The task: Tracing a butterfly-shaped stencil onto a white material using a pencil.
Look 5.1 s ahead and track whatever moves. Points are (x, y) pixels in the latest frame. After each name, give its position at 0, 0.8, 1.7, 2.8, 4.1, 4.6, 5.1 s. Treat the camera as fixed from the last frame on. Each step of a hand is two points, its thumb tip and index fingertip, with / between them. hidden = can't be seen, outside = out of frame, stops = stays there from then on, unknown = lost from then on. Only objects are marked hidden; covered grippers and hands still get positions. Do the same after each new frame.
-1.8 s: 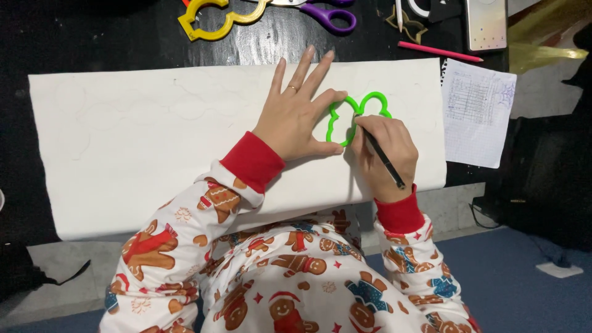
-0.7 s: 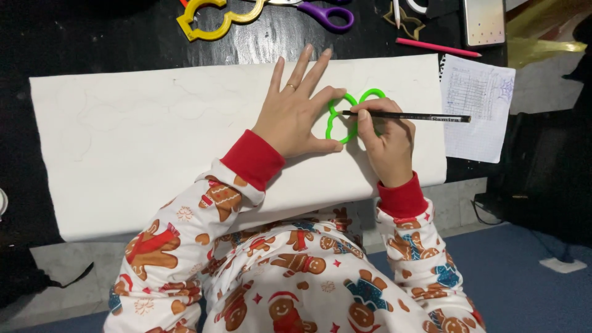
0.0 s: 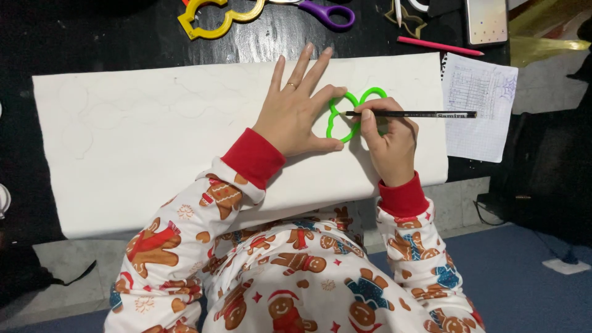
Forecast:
black pencil: (408, 114) (402, 118) (404, 119) (361, 56) (380, 50) (430, 45) (421, 118)
right hand: (368, 110)/(360, 111) (360, 117)/(352, 119) (361, 119)/(354, 119) (351, 103)/(365, 109) (363, 87)/(360, 94) (402, 58)/(388, 62) (389, 133)/(398, 104)

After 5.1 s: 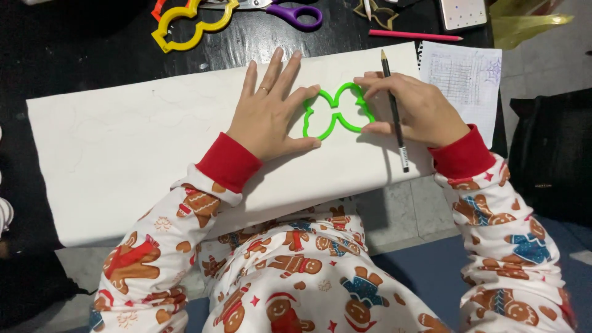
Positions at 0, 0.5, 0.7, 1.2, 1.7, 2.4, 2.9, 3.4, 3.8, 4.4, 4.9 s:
black pencil: (394, 110) (383, 109) (382, 111) (450, 82) (410, 101) (410, 97) (365, 82) (377, 128) (400, 156) (396, 157) (387, 147)
left hand: (319, 144)/(316, 90) (346, 127)/(336, 88) (349, 129)/(347, 85) (349, 131)/(346, 90) (351, 130)/(345, 90) (351, 130)/(344, 90) (352, 131)/(345, 90) (354, 129)/(346, 88) stops
right hand: (365, 128)/(369, 99) (361, 136)/(371, 102) (360, 136)/(370, 104) (405, 95)/(378, 94) (371, 103)/(360, 107) (371, 106)/(363, 113) (362, 111)/(373, 113) (367, 118)/(369, 121) (372, 130)/(375, 127) (368, 129)/(371, 128) (364, 118)/(366, 118)

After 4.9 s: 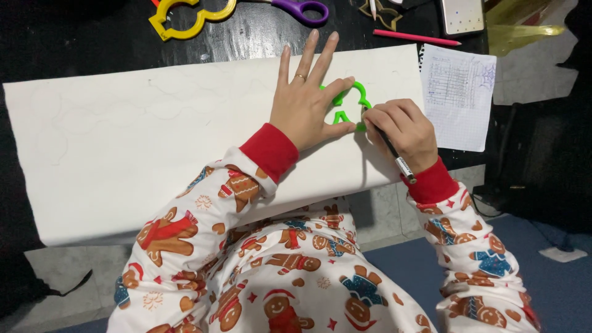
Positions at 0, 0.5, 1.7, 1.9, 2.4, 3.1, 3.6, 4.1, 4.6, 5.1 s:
black pencil: (388, 144) (396, 139) (415, 89) (414, 83) (394, 91) (380, 39) (382, 41) (382, 43) (387, 55) hidden
left hand: (358, 126)/(350, 85) (358, 126)/(350, 86) (356, 126)/(352, 85) (356, 126)/(352, 85) (357, 125)/(352, 86) (356, 126)/(353, 81) (356, 125)/(353, 84) (356, 125)/(351, 83) (355, 125)/(352, 83) (348, 138)/(341, 67)
right hand: (367, 114)/(370, 115) (366, 116)/(366, 114) (375, 91)/(363, 96) (375, 87)/(362, 94) (367, 84)/(368, 85) (362, 69)/(367, 73) (366, 60)/(364, 79) (366, 60)/(363, 79) (381, 50)/(370, 67) unknown

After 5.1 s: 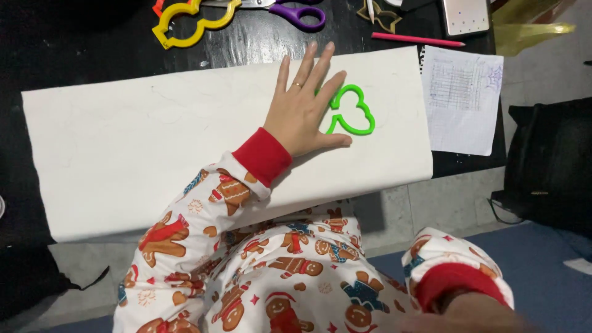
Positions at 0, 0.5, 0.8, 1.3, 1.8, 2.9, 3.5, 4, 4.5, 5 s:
green butterfly stencil: (336, 112) (325, 118) (323, 122) (265, 135) (271, 137) (281, 119) (280, 118) (282, 121) (284, 121) (290, 121)
black pencil: hidden hidden hidden (376, 165) (327, 141) (332, 124) (332, 124) (334, 125) (334, 122) (387, 119)
left hand: (351, 145)/(343, 75) (316, 149)/(311, 95) (311, 136)/(311, 102) (263, 158)/(263, 158) (263, 170)/(233, 112) (273, 147)/(238, 94) (271, 143)/(235, 90) (275, 148)/(237, 95) (276, 149)/(253, 98) (281, 146)/(261, 102)

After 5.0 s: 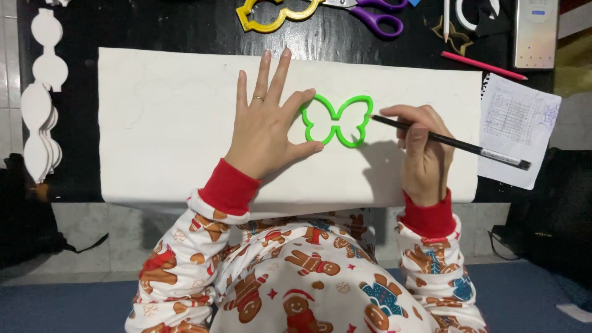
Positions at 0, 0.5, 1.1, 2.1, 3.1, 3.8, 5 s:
black pencil: (447, 141) (406, 145) (398, 145) (360, 159) (362, 122) (374, 117) (385, 112)
right hand: (422, 128)/(387, 112) (379, 129)/(372, 127) (373, 128)/(367, 125) (341, 135)/(342, 134) (333, 111)/(323, 106) (346, 107)/(333, 109) (354, 106)/(341, 115)

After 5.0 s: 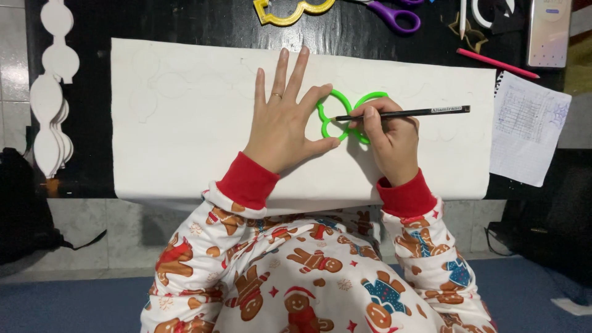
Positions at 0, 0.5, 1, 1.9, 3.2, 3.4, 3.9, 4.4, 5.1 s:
black pencil: (400, 114) (401, 113) (397, 117) (372, 59) (357, 64) (349, 58) (354, 57) (381, 59) (414, 83)
right hand: (369, 107)/(354, 115) (369, 107)/(355, 115) (364, 112)/(350, 120) (351, 86)/(352, 104) (341, 103)/(345, 95) (338, 97)/(343, 92) (341, 91)/(348, 87) (355, 91)/(363, 84) (370, 101)/(386, 95)

